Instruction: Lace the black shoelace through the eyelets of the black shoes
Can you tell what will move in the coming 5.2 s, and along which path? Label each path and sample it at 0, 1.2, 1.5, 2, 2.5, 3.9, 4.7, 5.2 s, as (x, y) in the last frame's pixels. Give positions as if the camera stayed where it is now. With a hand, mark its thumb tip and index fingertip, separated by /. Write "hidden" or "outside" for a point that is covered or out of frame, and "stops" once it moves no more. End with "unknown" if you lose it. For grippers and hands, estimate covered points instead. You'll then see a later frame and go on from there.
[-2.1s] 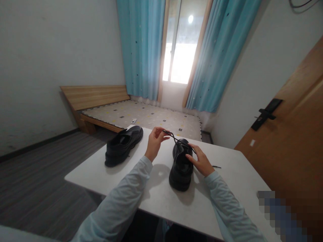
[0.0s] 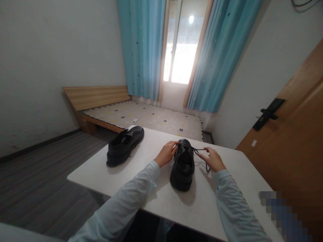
black shoelace: (198, 151) (199, 155) (195, 150) (192, 149) (181, 138) (167, 137) (179, 146) (175, 147)
left hand: (177, 147)/(181, 144) (178, 146)/(179, 146) (178, 146)/(178, 145) (176, 142)/(176, 143) (174, 138)/(174, 139) (152, 125)/(152, 127) (177, 147)/(178, 143) (174, 147)/(175, 147)
right hand: (199, 153)/(203, 149) (198, 149)/(196, 148) (189, 153)/(189, 144) stops

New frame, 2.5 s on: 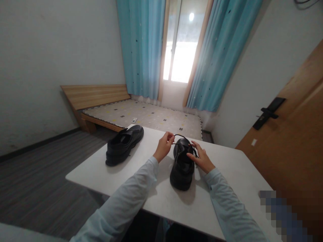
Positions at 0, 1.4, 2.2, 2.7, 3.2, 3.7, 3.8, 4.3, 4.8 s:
black shoelace: (181, 137) (168, 136) (179, 145) (175, 147) (172, 140) (165, 135) (163, 135) (155, 127) (146, 125)
left hand: (174, 137)/(174, 139) (152, 124)/(151, 126) (177, 146)/(178, 143) (174, 147)/(175, 146) (168, 140)/(168, 140) (160, 135)/(160, 134) (158, 134)/(158, 133) (150, 127)/(149, 127) (147, 126)/(146, 126)

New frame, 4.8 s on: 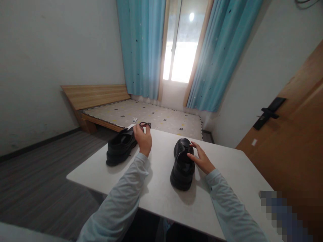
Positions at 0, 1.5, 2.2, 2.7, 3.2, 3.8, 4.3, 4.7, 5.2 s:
black shoelace: (145, 125) (141, 150) stops
left hand: (147, 126)/(145, 126) (184, 151)/(185, 149) (185, 162)/(184, 159) unknown
right hand: (188, 153)/(191, 142) (187, 153)/(188, 143) (190, 153)/(188, 148) (191, 151)/(188, 148) (191, 152)/(189, 149) (191, 152)/(189, 149) (192, 151)/(189, 148) stops

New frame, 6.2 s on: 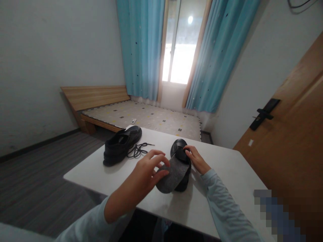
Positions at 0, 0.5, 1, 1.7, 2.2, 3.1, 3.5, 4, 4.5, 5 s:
black shoe: (181, 156) (179, 171) (178, 166) (178, 166) (178, 166) (180, 158) (178, 159) (167, 149) (145, 144) (144, 146)
gray insole: (172, 175) (156, 160) (154, 139) (143, 152) (144, 146) (141, 154) (141, 154) (141, 154) hidden hidden
left hand: (167, 170)/(168, 168) (139, 150)/(142, 148) (137, 145)/(143, 148) (133, 157)/(139, 153) (152, 159)/(152, 154) (184, 179)/(187, 171) (178, 181)/(183, 171) (165, 169)/(171, 161) (142, 160)/(148, 155) (141, 160)/(146, 152)
right hand: (187, 151)/(183, 150) (186, 151)/(183, 149) (185, 153)/(182, 149) (185, 153)/(182, 148) (185, 153)/(182, 148) (186, 152)/(184, 146) (191, 148)/(190, 149) (188, 154)/(186, 154) (189, 156)/(188, 156) (189, 157)/(187, 157)

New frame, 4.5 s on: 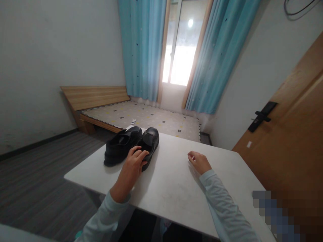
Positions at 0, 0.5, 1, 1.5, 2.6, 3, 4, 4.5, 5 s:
black shoe: (147, 145) (147, 146) (145, 150) (145, 150) (145, 150) (148, 148) (167, 139) (187, 153) (189, 160)
left hand: (144, 159)/(150, 155) (143, 160)/(147, 152) (167, 167)/(169, 162) (176, 177)/(177, 178) (144, 162)/(146, 153) (143, 161)/(144, 155) (166, 153)/(165, 149) (188, 172)/(187, 169) (191, 178)/(190, 176)
right hand: (189, 156)/(188, 157) (189, 158)/(188, 158) (188, 158)/(186, 159) (188, 159)/(185, 159) (189, 160)/(186, 160) (189, 159)/(186, 160) (189, 158)/(186, 158) (198, 152)/(196, 151) (199, 151)/(196, 149)

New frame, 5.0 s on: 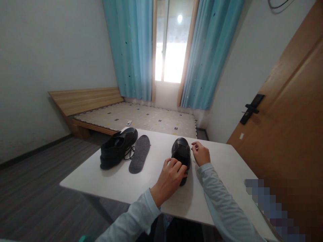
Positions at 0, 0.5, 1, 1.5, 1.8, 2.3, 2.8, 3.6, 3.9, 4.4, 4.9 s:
black shoe: (181, 156) (180, 156) (180, 164) stops
gray insole: (140, 154) (140, 154) (140, 154) (139, 149) (159, 138) (183, 139) (187, 137) (187, 151) (182, 160) (182, 163) (182, 166)
left hand: (186, 173)/(185, 171) (187, 182)/(185, 169) (159, 150)/(158, 147) (150, 148)/(151, 149) (158, 143)/(160, 143) (185, 148)/(185, 150) (188, 151)/(188, 151) (173, 135)/(175, 134) (173, 138)/(174, 131) (171, 139)/(173, 132) (170, 140)/(174, 135)
right hand: (194, 146)/(191, 145) (192, 145)/(189, 145) (191, 146)/(189, 147) (191, 146)/(189, 147) (191, 146)/(189, 147) (192, 142)/(190, 140) (193, 141)/(192, 138) (195, 141)/(196, 138) (186, 145)/(187, 141) (183, 147)/(183, 143) (187, 144)/(184, 145)

